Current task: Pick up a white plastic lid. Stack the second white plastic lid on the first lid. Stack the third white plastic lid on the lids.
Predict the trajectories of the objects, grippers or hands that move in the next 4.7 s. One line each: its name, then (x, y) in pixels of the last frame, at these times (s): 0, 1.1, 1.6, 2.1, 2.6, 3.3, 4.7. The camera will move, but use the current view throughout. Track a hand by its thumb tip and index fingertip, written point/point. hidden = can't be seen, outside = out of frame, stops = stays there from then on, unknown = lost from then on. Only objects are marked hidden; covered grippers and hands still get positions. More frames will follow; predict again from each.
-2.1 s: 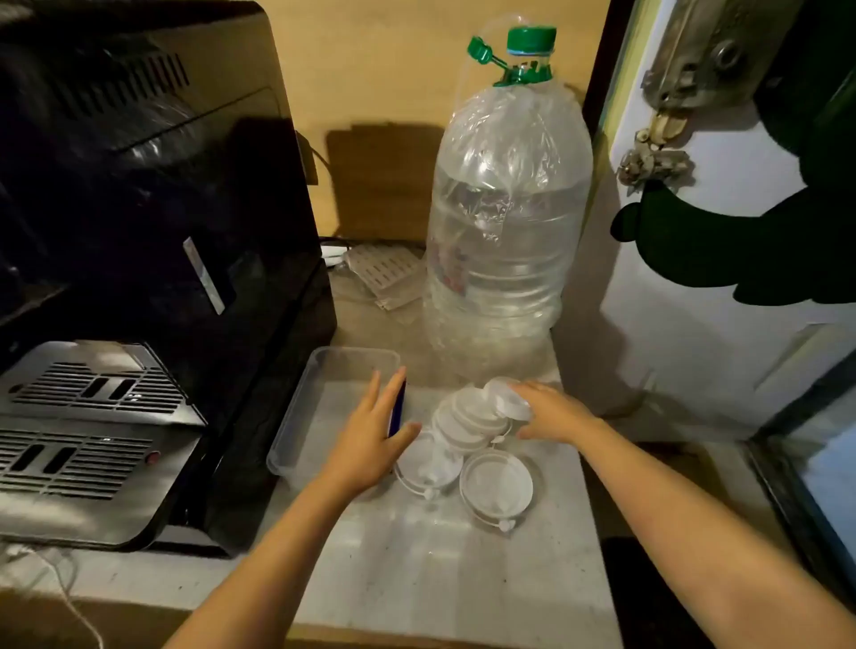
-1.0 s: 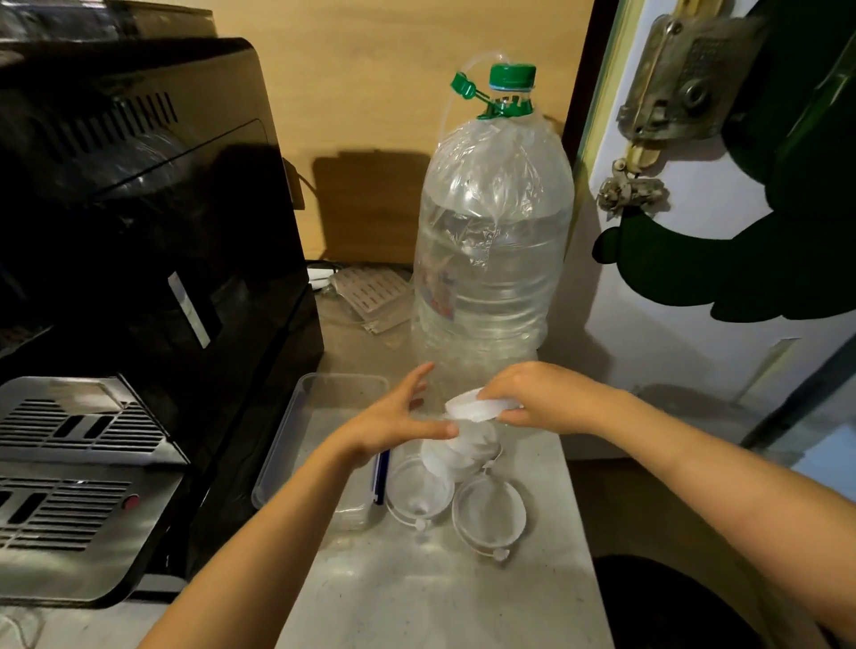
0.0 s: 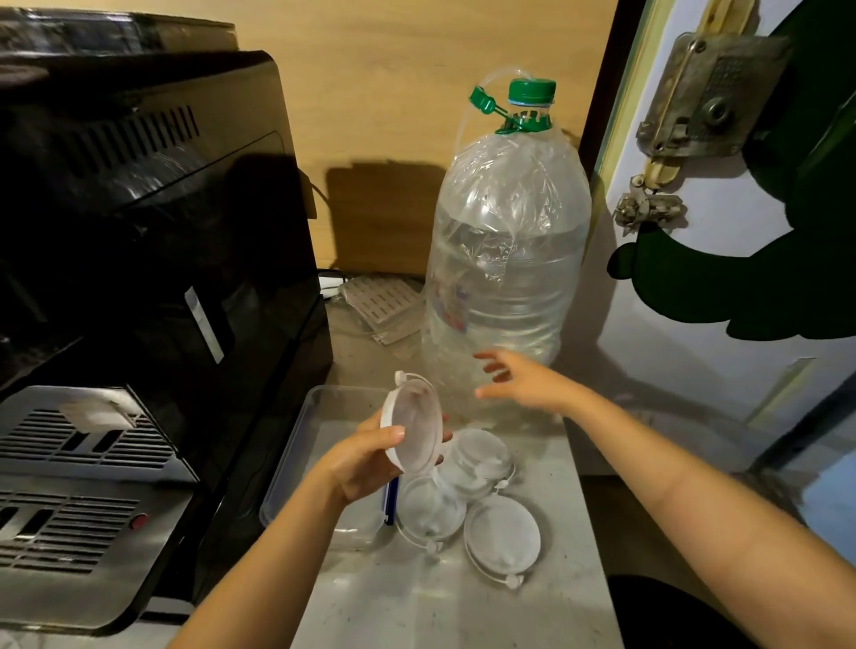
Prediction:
white plastic lid: (413, 426) (380, 434) (415, 404) (425, 384) (412, 386) (380, 412) (393, 418)
white plastic lid: (480, 454) (483, 414) (471, 335) (431, 368) (419, 379) (389, 408) (401, 415)
white plastic lid: (468, 467) (468, 467) (468, 467) (468, 467) (468, 467) (468, 467) (463, 344)
left hand: (418, 442)/(438, 401) (385, 439)/(401, 408) (409, 403)/(437, 388) (421, 379)/(457, 360) (427, 389)/(452, 368) (392, 416)/(403, 388) (400, 403)/(416, 394)
right hand: (470, 395)/(470, 356) (460, 428)/(469, 380) (444, 349)/(491, 300) (405, 398)/(459, 344) (397, 404)/(425, 356) (435, 460)/(448, 403) (439, 329)/(465, 307)

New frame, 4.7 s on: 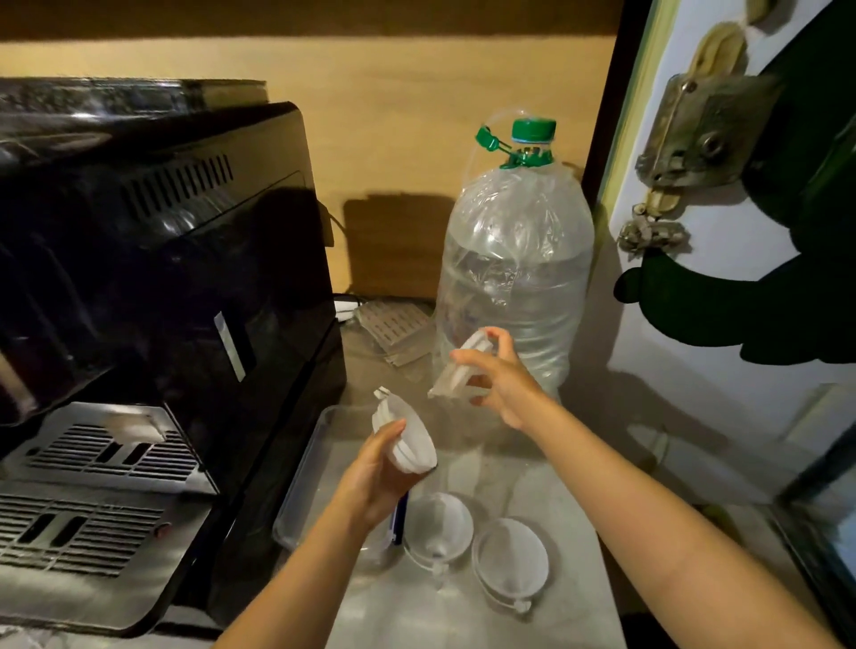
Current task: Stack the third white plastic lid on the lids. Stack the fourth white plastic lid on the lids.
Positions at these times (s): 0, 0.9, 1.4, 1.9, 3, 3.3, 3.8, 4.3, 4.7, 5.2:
white plastic lid: (401, 436) (411, 389) (409, 423) (394, 448) (363, 465) (343, 484) (339, 482) (401, 421) (415, 411) (409, 423)
white plastic lid: (408, 432) (415, 386) (415, 422) (399, 446) (368, 463) (349, 481) (346, 480) (407, 419) (421, 410) (415, 422)
white plastic lid: (464, 364) (422, 378) (425, 420) (407, 450) (370, 471) (348, 490) (346, 487) (407, 422) (421, 411) (416, 425)
white plastic lid: (436, 529) (436, 529) (436, 529) (436, 529) (436, 529) (433, 534) (443, 481) (440, 415) (438, 408) (429, 420)
left hand: (408, 422)/(423, 413) (423, 390)/(445, 371) (426, 430)/(438, 392) (427, 458)/(424, 416) (380, 472)/(382, 432) (363, 493)/(364, 446) (362, 493)/(361, 450) (440, 437)/(428, 388) (458, 425)/(441, 378) (442, 442)/(431, 386)
right hand: (445, 351)/(471, 330) (417, 419)/(442, 363) (419, 458)/(421, 374) (405, 490)/(409, 400) (437, 543)/(412, 454) (455, 568)/(408, 496) (457, 521)/(420, 441) (415, 406)/(432, 370) (404, 396)/(430, 363) (395, 401)/(423, 384)

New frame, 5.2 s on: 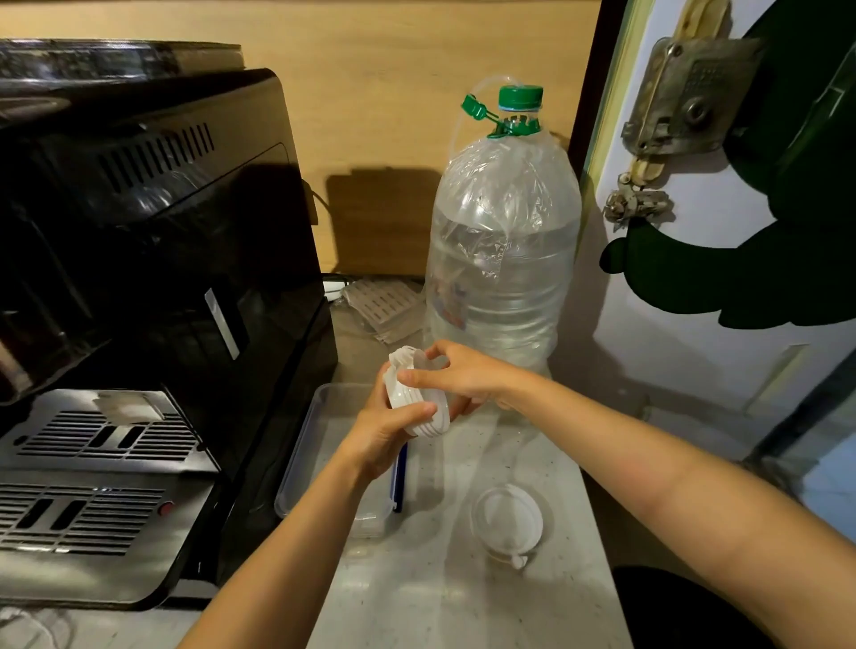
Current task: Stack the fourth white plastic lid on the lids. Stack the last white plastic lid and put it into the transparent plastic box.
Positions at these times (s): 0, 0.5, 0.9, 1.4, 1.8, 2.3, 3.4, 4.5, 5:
white plastic lid: (407, 395) (398, 427) (396, 456) (391, 468) (389, 428) (395, 381) (399, 353) (353, 401) (362, 447)
white plastic lid: (412, 393) (403, 426) (403, 456) (397, 467) (394, 427) (402, 380) (405, 352) (356, 399) (365, 445)
white plastic lid: (417, 392) (409, 425) (409, 454) (402, 466) (400, 425) (407, 378) (410, 351) (360, 396) (367, 443)
white plastic lid: (427, 391) (418, 426) (418, 457) (412, 469) (409, 427) (413, 377) (415, 344) (363, 391) (371, 436)
white plastic lid: (507, 521) (507, 521) (507, 521) (504, 527) (465, 414) (430, 373) (425, 347) (367, 391) (374, 438)
left hand: (440, 411)/(426, 358) (422, 443)/(418, 394) (422, 474)/(419, 424) (416, 485)/(412, 434) (421, 448)/(410, 396) (441, 407)/(421, 343) (439, 369)/(422, 314) (375, 429)/(327, 360) (382, 456)/(346, 408)
right hand: (392, 373)/(417, 357) (458, 452)/(458, 395) (557, 532)/(457, 503) (539, 531)/(463, 505) (466, 457)/(445, 363) (417, 399)/(421, 325) (405, 365)/(412, 319) (370, 427)/(343, 373) (374, 453)/(366, 432)

